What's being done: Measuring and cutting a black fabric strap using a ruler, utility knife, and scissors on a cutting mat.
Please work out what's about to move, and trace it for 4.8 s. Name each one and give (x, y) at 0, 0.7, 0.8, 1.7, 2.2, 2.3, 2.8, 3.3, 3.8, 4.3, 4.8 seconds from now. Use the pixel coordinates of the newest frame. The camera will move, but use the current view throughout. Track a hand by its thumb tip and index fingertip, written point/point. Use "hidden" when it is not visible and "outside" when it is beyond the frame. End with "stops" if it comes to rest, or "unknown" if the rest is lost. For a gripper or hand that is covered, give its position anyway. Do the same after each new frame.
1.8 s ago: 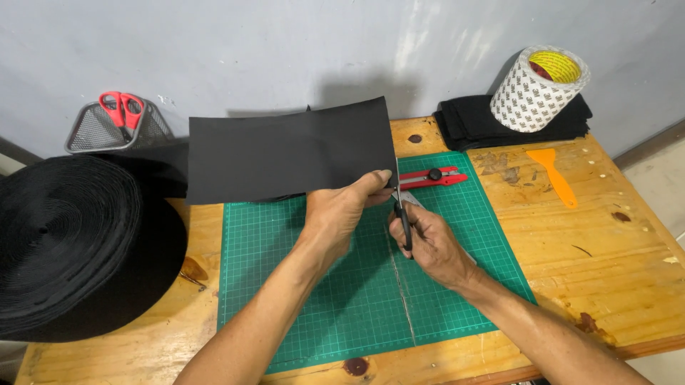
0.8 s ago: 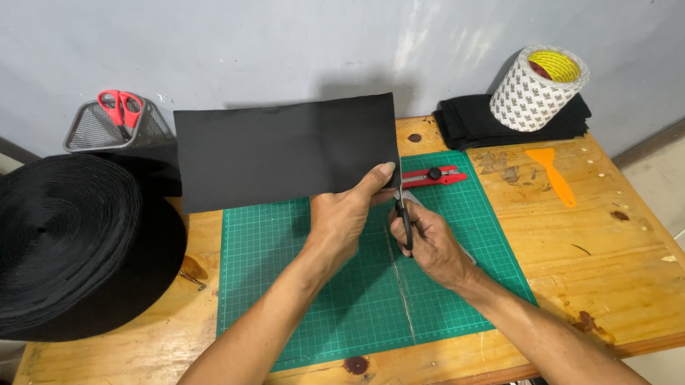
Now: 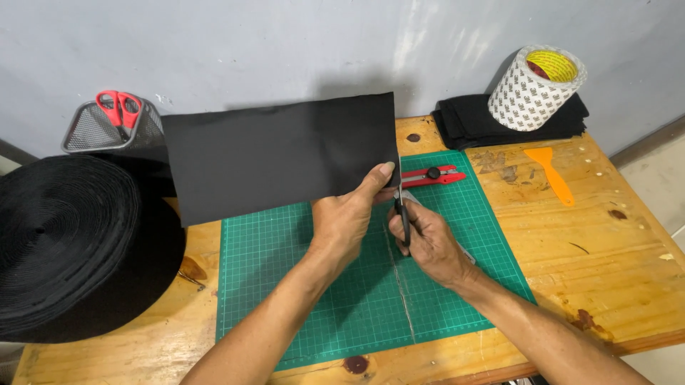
black rectangular fabric piece: (286, 153) (284, 154) (284, 153) (288, 155) (292, 156) (292, 156) (297, 160) (304, 163) (298, 162) (301, 163) (309, 164)
black-handled scissors: (401, 204) (402, 206) (401, 206) (402, 206) (404, 203) (404, 203) (407, 200) (413, 198) (416, 200) (411, 196) (417, 195)
left hand: (394, 174)/(382, 169) (391, 171)/(374, 159) (392, 170)/(374, 158) (393, 174)/(373, 160) (397, 178)/(375, 164) (398, 176)/(376, 162) (404, 183)/(385, 172) (404, 185)/(382, 170) (401, 187)/(382, 177) (404, 187)/(380, 173) (408, 193)/(380, 170)
right hand: (390, 214)/(389, 235) (390, 217)/(390, 237) (389, 216)/(387, 236) (392, 214)/(390, 237) (394, 209)/(392, 233) (394, 212)/(392, 234) (397, 209)/(393, 229) (399, 205)/(397, 228) (406, 200)/(401, 222) (396, 206)/(395, 226) (404, 200)/(403, 225)

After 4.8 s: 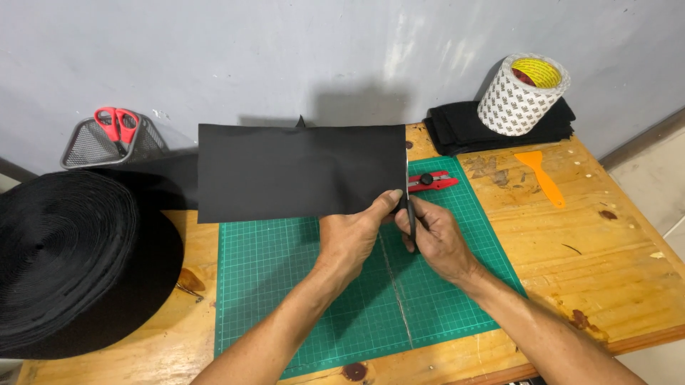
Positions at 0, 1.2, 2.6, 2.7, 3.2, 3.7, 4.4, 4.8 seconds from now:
black rectangular fabric piece: (303, 173) (320, 182) (336, 274) (328, 264) (298, 242) (302, 248) (308, 258) (315, 264)
black-handled scissors: (409, 201) (423, 189) (402, 200) (412, 203) (404, 219) (397, 224) stops
left hand: (400, 199)/(373, 177) (415, 204)/(400, 194) (384, 245)/(382, 224) (369, 226)/(365, 207) (339, 204)/(331, 188) (347, 206)/(341, 193) (361, 219)/(360, 198) (368, 228)/(366, 208)
right hand: (396, 206)/(396, 230) (411, 198)/(406, 219) (388, 223)/(401, 204) (401, 221)/(406, 216) (397, 239)/(416, 243) (393, 247)/(414, 248) (391, 248)/(415, 251) (388, 249)/(413, 253)

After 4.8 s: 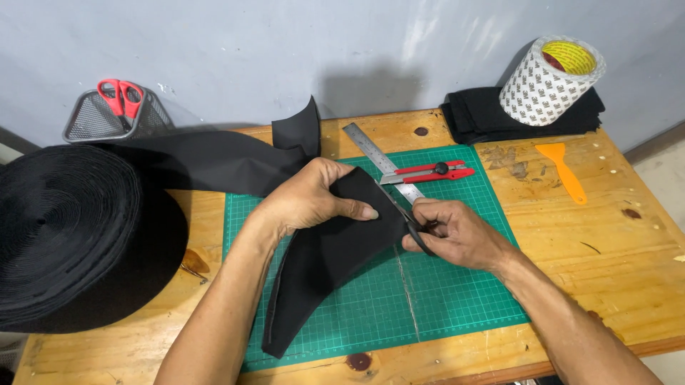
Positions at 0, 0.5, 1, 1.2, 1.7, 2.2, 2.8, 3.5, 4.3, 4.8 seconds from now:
black rectangular fabric piece: (323, 253) (350, 248) (395, 163) (359, 127) (318, 169) (284, 149) (291, 150) (298, 154) (304, 152) (305, 155)
black-handled scissors: (407, 218) (413, 191) (453, 161) (447, 168) (476, 155) (417, 197) (414, 201) (421, 193) stops
left hand: (380, 218)/(379, 197) (391, 185)/(382, 177) (401, 187)/(393, 174) (384, 156)/(380, 150) (407, 178)/(412, 191) (388, 158)/(370, 147) (401, 164)/(385, 168) (407, 169)/(390, 175) (408, 174)/(392, 183) (409, 176)/(392, 182)
right hand: (399, 241)/(425, 245) (396, 221)/(411, 188) (433, 182)/(449, 173) (428, 184)/(452, 165) (459, 163)/(446, 177) (411, 206)/(407, 221) (400, 208)/(406, 227) (414, 198)/(409, 221) stops

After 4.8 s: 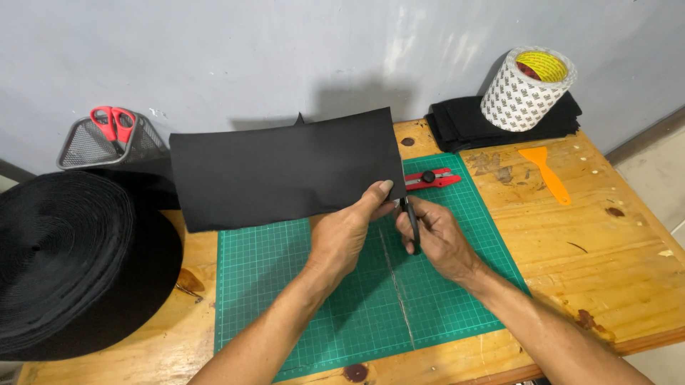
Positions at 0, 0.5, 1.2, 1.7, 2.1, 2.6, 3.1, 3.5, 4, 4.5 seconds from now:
black rectangular fabric piece: (291, 171) (294, 173) (317, 192) (315, 262) (306, 273) (308, 276) (311, 280) (314, 280) (310, 273) (311, 282)
black-handled scissors: (408, 205) (410, 205) (433, 181) (396, 217) (403, 221) (393, 236) (389, 227) (386, 229) (398, 210) (402, 232)
left hand: (391, 187)/(378, 193) (394, 191)/(379, 195) (400, 183)/(388, 199) (343, 212)/(343, 200) (353, 217)/(356, 210) (356, 210)/(363, 218) (360, 213)/(364, 223) (363, 218)/(368, 227) (346, 205)/(346, 207) (350, 227)/(348, 199)
right hand: (398, 211)/(400, 231) (398, 208)/(399, 228) (414, 203)/(424, 203) (386, 243)/(399, 241) (395, 236)/(411, 244) (389, 251)/(402, 261) (392, 243)/(413, 256) (387, 250)/(406, 260) (385, 232)/(397, 235) (399, 253)/(422, 251)

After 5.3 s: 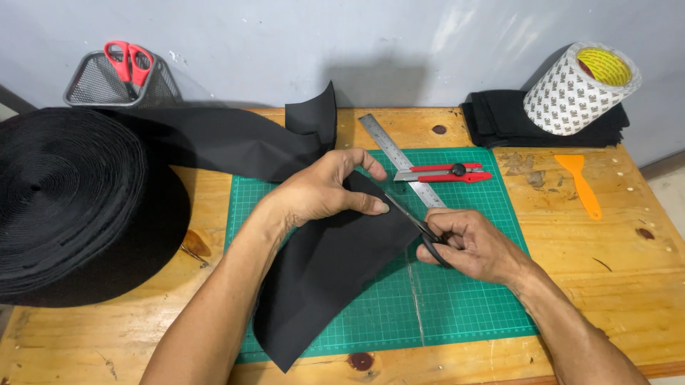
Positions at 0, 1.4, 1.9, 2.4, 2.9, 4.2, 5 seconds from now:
black rectangular fabric piece: (329, 265) (329, 274) (333, 279) (331, 282) (331, 287) (327, 279) (340, 278)
black-handled scissors: (420, 228) (416, 233) (415, 230) (411, 227) (411, 229) (411, 226) (435, 202)
left hand: (380, 208)/(381, 179) (387, 223)/(389, 193) (395, 234)/(397, 203) (396, 232)/(399, 203) (400, 236)/(403, 207) (382, 214)/(381, 188) (391, 209)/(389, 196)
right hand: (415, 253)/(446, 257) (411, 259)/(444, 261) (423, 249)/(441, 253) (417, 256)/(439, 256) (421, 251)/(441, 253) (419, 252)/(438, 254) (423, 220)/(430, 220)

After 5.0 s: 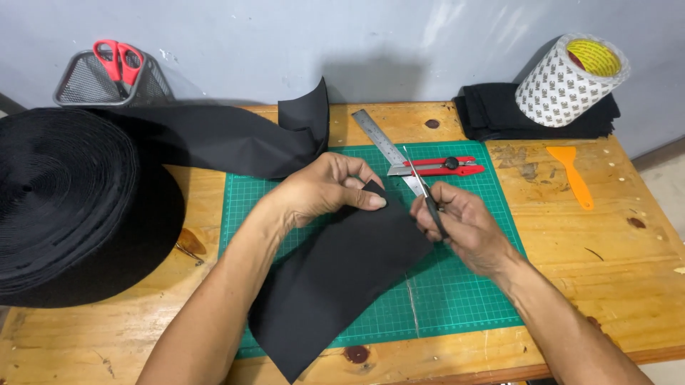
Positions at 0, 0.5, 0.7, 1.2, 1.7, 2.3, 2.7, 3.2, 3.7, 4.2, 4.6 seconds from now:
black-handled scissors: (426, 195) (411, 218) (411, 219) (410, 216) (410, 216) (407, 205) (410, 202) (416, 201) (410, 207) (405, 217) (411, 213)
left hand: (383, 204)/(381, 191) (378, 205)/(374, 191) (379, 209)/(375, 193) (377, 204)/(373, 189) (380, 207)/(377, 190) (393, 198)/(392, 184) (391, 159)/(400, 165) (375, 144)/(378, 160) (381, 195)/(394, 189) (378, 210)/(392, 200) (396, 206)/(402, 196)
right hand: (414, 213)/(422, 213) (410, 244)/(428, 243) (406, 245)/(427, 243) (405, 241)/(431, 240) (411, 236)/(434, 239) (408, 234)/(435, 213) (415, 231)/(441, 212) (420, 231)/(446, 209) (412, 234)/(439, 214) (415, 243)/(434, 211) (418, 244)/(439, 206)

